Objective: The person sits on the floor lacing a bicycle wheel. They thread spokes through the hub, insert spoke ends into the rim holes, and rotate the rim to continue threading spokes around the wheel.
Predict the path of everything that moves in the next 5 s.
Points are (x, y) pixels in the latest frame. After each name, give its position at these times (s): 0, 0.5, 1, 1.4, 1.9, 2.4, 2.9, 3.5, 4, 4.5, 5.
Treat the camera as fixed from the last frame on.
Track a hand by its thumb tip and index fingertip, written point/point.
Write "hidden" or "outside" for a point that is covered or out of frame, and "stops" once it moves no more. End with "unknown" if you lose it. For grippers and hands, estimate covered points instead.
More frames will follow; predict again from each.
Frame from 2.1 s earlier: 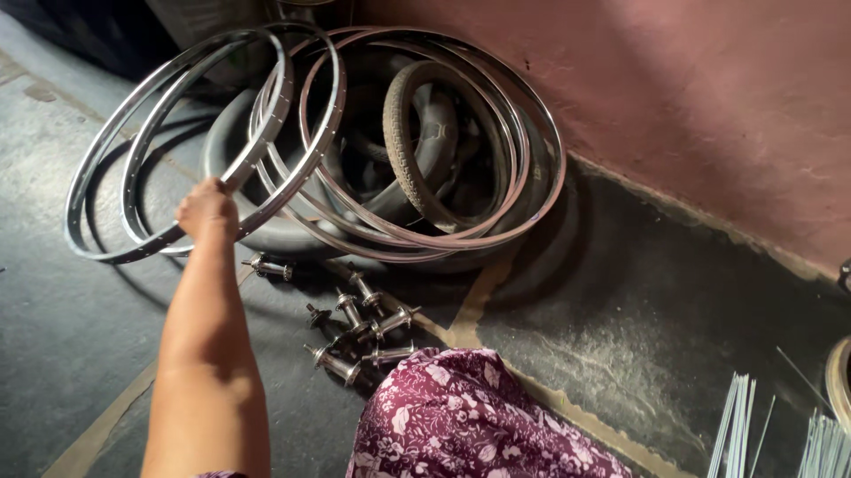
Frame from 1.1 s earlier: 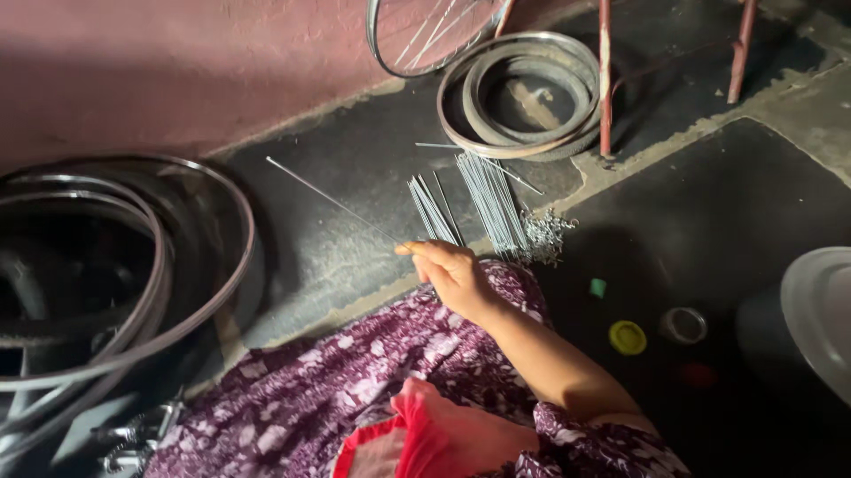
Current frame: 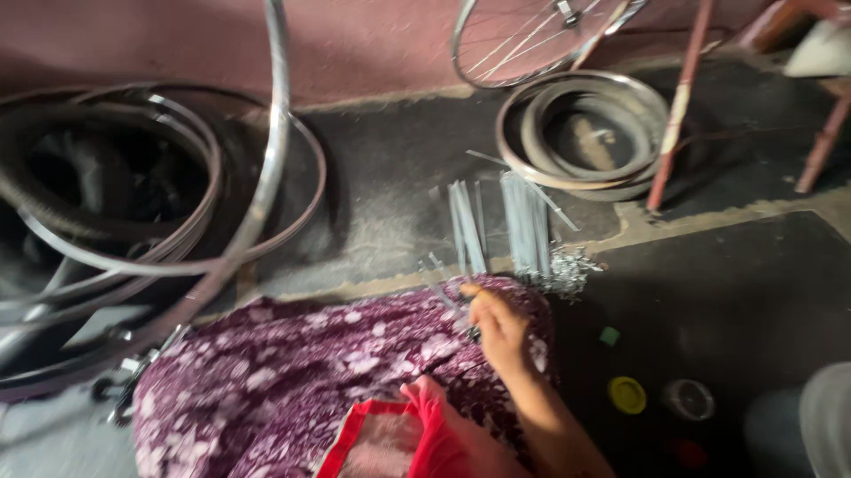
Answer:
silver bicycle rim: (146, 186) (296, 155) (287, 148) (329, 152) (330, 161) (355, 165) (355, 160) (355, 156) (356, 150) (358, 158) (345, 152)
black wheel hub with threaded spokes: (473, 323) (473, 314) (470, 311) (462, 296) (447, 154) (448, 201) hidden hidden hidden hidden hidden
thin steel spoke: hidden (429, 260) (428, 260) (475, 166) outside (507, 59) (466, 85) (441, 108) (435, 108) stops
left hand: (222, 80)/(220, 62) (312, 17)/(305, 5) (275, 26)/(265, 12) (312, 56)/(290, 21) (338, 157)/(309, 101) (369, 279)/(358, 211) (368, 287)/(357, 222) (368, 305)/(357, 246) (371, 314)/(360, 262) (375, 328)/(352, 281) (359, 69)/(345, 18)
right hand: (480, 302)/(467, 287) (473, 318)/(465, 300) (469, 318)/(461, 302) (476, 277)/(465, 268) (491, 110)/(487, 82) (469, 163)/(465, 140) (457, 184)/(452, 162) (449, 187)/(445, 166) (447, 187)/(440, 166) (448, 188)/(442, 168) (448, 194)/(441, 175)

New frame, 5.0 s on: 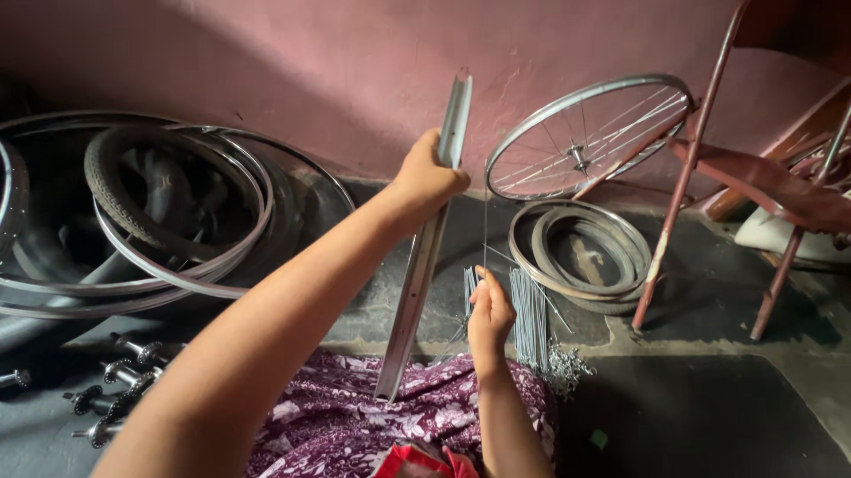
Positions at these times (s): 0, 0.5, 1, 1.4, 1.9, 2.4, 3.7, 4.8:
silver bicycle rim: (427, 236) (448, 246) (440, 241) (445, 243) (443, 242) (447, 244) (423, 237) (424, 225)
black wheel hub with threaded spokes: hidden hidden hidden hidden (463, 311) (452, 297) (450, 268) (458, 257)
thin steel spoke: (485, 219) (476, 233) (482, 228) (475, 234) (470, 233) hidden (443, 228) (447, 221)
left hand: (461, 183)/(454, 146) (456, 289)/(458, 223) (447, 294)/(447, 227) (445, 308)/(447, 238) (440, 312)/(441, 244) (447, 314)/(440, 245) (430, 194)/(435, 189) (425, 188)/(428, 172)
right hand: (484, 286)/(481, 269) (478, 294)/(475, 277) (483, 296)/(481, 280) (477, 290)/(473, 274) (472, 292)/(467, 275) (465, 277)/(461, 259) (537, 361)/(535, 354) (485, 317)/(482, 322)

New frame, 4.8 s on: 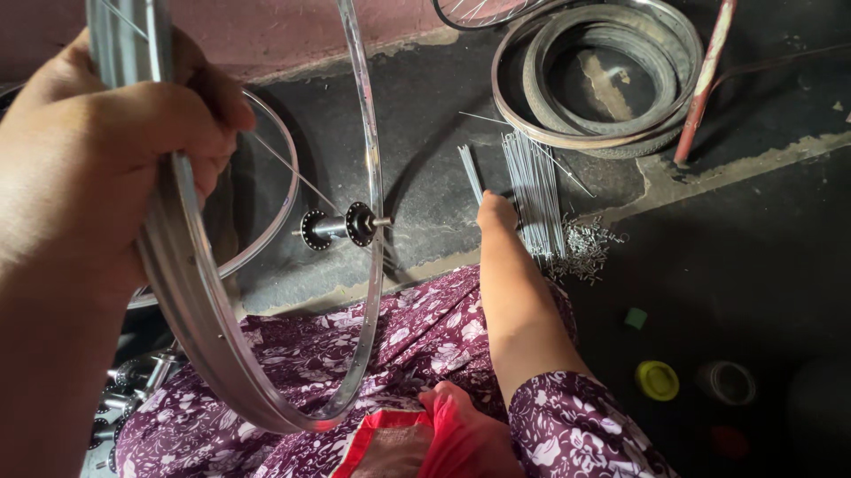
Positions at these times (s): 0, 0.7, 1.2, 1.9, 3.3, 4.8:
silver bicycle rim: (246, 199) (281, 206) (287, 203) (280, 197) (282, 211) (313, 208)
black wheel hub with threaded spokes: (338, 227) (359, 245) (370, 239) (366, 242) (373, 244) (310, 270)
thin steel spoke: (293, 170) (318, 178) (334, 178) (327, 171) (326, 179) hidden
left hand: (209, 128)/(197, 90) (241, 125)/(239, 89) (248, 113)/(242, 74) (247, 124)/(238, 78) (245, 114)/(252, 109) (344, 123)/(335, 87)
right hand: (490, 195)/(488, 201) (556, 214)/(561, 203) (564, 230)/(558, 225) (574, 225)/(567, 210) (619, 239)/(618, 220) (228, 31)/(203, 24)

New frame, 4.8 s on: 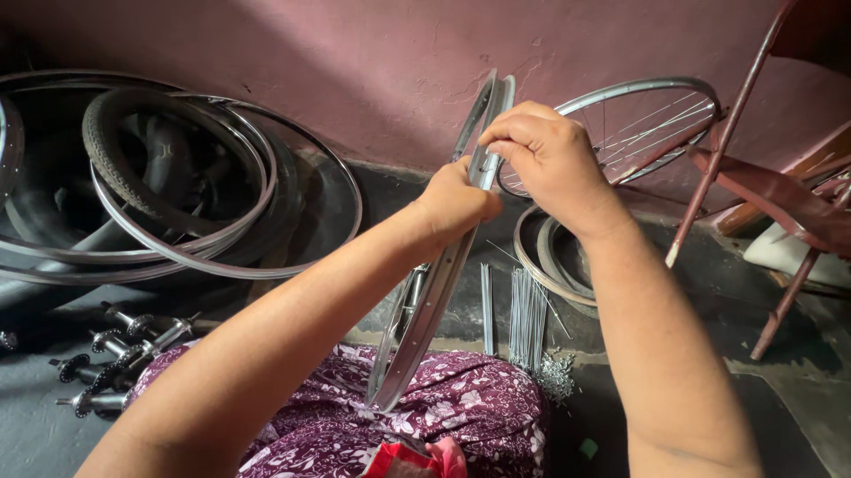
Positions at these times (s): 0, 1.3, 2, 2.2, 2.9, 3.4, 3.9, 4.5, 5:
silver bicycle rim: (441, 246) (449, 248) (448, 247) (448, 246) (448, 245) (445, 255) (447, 244) (446, 241) (446, 214)
black wheel hub with threaded spokes: (416, 285) (427, 289) (419, 291) (418, 293) hidden hidden (438, 309) (423, 311) (435, 275)
small silver spoke nipple: (484, 150) (491, 171) (486, 172) (485, 172) hidden hidden (488, 160) hidden hidden
left hand: (495, 205)/(494, 187) (505, 214)/(505, 193) (500, 218)/(506, 189) (500, 217)/(504, 191) (486, 219)/(487, 207) (491, 214)/(498, 190) (491, 215)/(495, 191) (487, 210)/(489, 191) (461, 188)/(474, 169)
right hand: (495, 143)/(489, 136) (503, 167)/(499, 160) (485, 168)/(504, 159) (490, 175)/(494, 160) (471, 169)/(491, 160) (489, 167)/(500, 163) (490, 237)/(495, 240) (434, 272)/(436, 273) (448, 257)/(453, 256)

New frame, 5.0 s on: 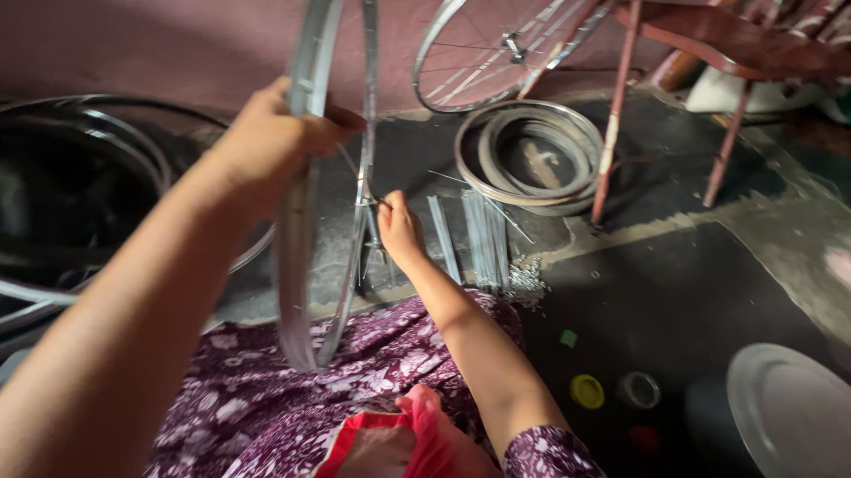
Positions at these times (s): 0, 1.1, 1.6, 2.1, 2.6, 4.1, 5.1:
silver bicycle rim: (330, 173) (398, 167) (371, 183) (375, 184) (379, 185) (345, 178) (333, 180)
black wheel hub with threaded spokes: (374, 228) (419, 213) (420, 215) (422, 218) (427, 202) (405, 212) (398, 213)
left hand: (333, 138)/(344, 111) (379, 278)/(382, 234) (375, 311)/(375, 221) (372, 323)/(367, 236) (366, 327)/(359, 244) (352, 319)/(335, 231) (347, 316)/(329, 226)
right hand: (381, 205)/(386, 203) (428, 192)/(426, 194) (412, 204)/(405, 206) (421, 211)/(415, 207) (436, 200)/(433, 193) (416, 207)/(415, 201) (404, 211)/(404, 205)

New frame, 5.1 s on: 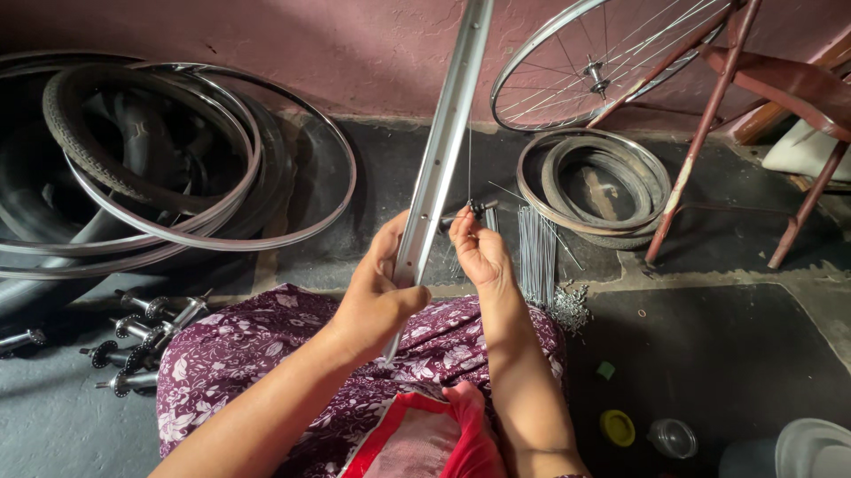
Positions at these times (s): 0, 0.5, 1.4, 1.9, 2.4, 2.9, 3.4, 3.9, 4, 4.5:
silver bicycle rim: (436, 173) (427, 177) (409, 201) (420, 193) (417, 182) (417, 176) (425, 171) stops
black wheel hub with threaded spokes: (463, 216) (462, 219) (460, 227) (437, 223) (418, 225) (400, 226) (382, 228) hidden hidden hidden
thin steel spoke: (469, 163) (449, 173) (379, 205) hidden hidden hidden hidden hidden hidden hidden
small silver spoke nipple: hidden hidden hidden hidden (407, 212) (404, 218) (407, 229) (410, 239) (413, 242) (411, 249)
left hand: (424, 298)/(423, 214) (431, 239)/(433, 186) (410, 242)/(406, 183) (438, 234)/(430, 186) (428, 237)/(412, 200) (427, 241)/(410, 208) (438, 245)/(418, 197) (436, 257)/(420, 219) (437, 260)/(425, 222) (434, 266)/(429, 227)
right hand: (469, 216)/(471, 210) (426, 228)/(413, 223) (579, 344)/(582, 346) (517, 243)/(515, 235) (411, 199)/(428, 166) (410, 205)/(422, 164) (398, 231)/(405, 191) (400, 242)/(412, 232) (398, 250)/(423, 233) (398, 262)/(414, 238)

